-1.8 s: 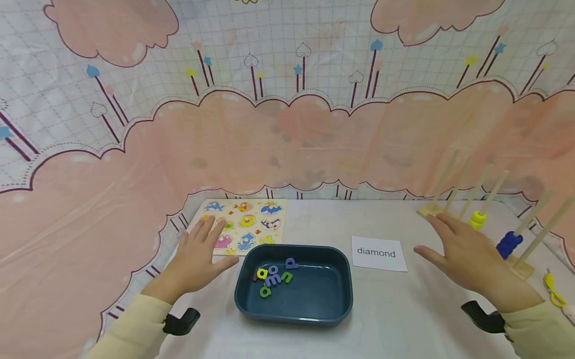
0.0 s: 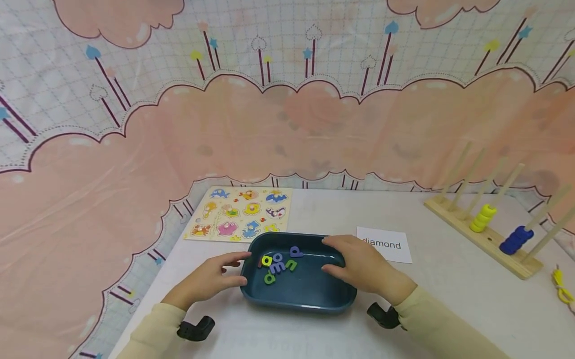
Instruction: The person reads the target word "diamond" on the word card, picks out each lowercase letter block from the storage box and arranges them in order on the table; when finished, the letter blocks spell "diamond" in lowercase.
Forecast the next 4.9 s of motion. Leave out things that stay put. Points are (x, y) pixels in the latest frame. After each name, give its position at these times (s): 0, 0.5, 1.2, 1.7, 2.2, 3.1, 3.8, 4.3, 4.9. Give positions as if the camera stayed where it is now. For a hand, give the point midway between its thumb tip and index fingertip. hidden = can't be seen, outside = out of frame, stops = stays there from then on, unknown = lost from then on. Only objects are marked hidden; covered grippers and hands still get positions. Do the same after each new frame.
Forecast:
right hand: (317, 255) (298, 259) (285, 249) (280, 252) (275, 251) (266, 271) (267, 273) (263, 274) (262, 279)

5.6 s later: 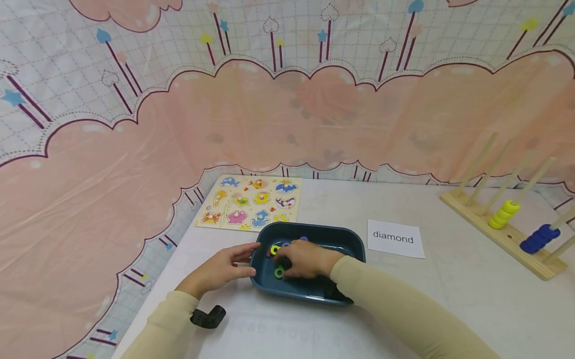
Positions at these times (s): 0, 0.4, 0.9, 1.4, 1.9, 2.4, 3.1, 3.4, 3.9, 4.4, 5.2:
green letter d block: (279, 271) (278, 272) (277, 273) (275, 273) (275, 272) (276, 271) (282, 251) (290, 250) (318, 248) (337, 245) (372, 239)
right hand: (271, 270) (272, 270) (269, 271) (266, 270) (264, 273) (265, 272) (273, 251) (283, 248) (310, 247) (331, 245) (366, 239)

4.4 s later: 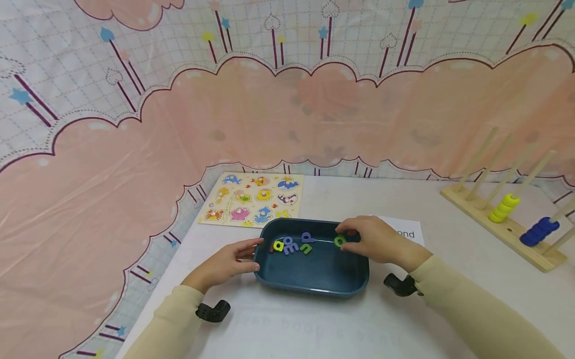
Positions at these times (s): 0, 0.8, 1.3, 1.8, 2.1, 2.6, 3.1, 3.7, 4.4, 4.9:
green letter d block: (340, 239) (374, 234) (378, 243) (376, 246) stops
right hand: (333, 240) (368, 233) (371, 243) (368, 245) (368, 246) (368, 246) (368, 244) (372, 216) (344, 219) (309, 226)

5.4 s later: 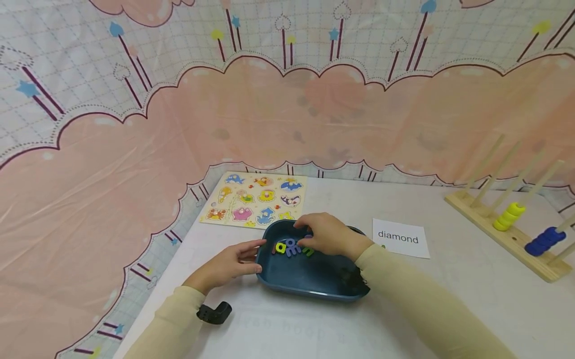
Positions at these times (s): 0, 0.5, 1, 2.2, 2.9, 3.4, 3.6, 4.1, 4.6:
dark red letter i block: (274, 250) (274, 250) (274, 250) hidden hidden (300, 230) (317, 224) (336, 222) (347, 225)
right hand: (290, 235) (276, 242) (269, 248) (265, 252) (268, 252) (292, 234) (309, 226) (329, 225) (341, 227)

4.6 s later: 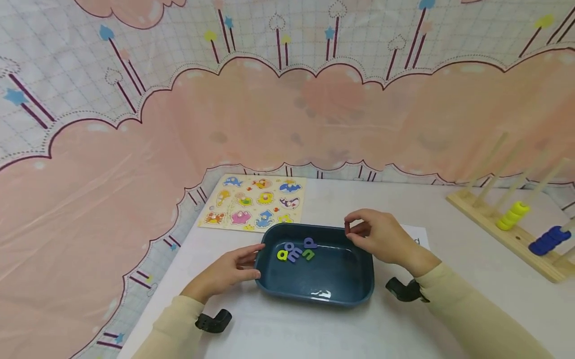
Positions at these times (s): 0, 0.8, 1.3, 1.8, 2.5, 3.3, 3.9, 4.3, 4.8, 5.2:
dark red letter i block: (347, 227) (385, 234) (394, 246) (391, 251) stops
right hand: (341, 230) (378, 235) (386, 246) (382, 252) (383, 255) (382, 252) (382, 250) (378, 233) (344, 226) (312, 229)

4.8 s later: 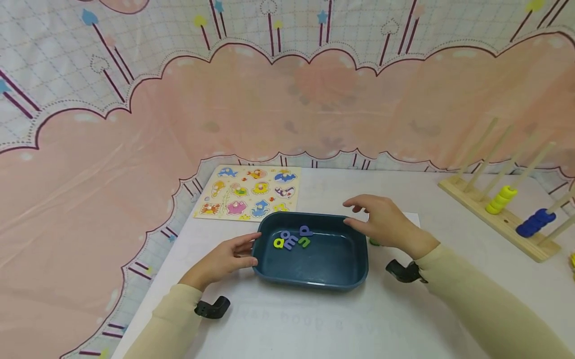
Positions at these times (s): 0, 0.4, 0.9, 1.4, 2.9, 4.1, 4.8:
yellow letter a block: (279, 242) (279, 242) (279, 242) (279, 242) (278, 247) (281, 240) (297, 229)
right hand: (339, 214) (307, 218) (288, 225) (277, 237) (272, 247) (274, 240) (291, 231)

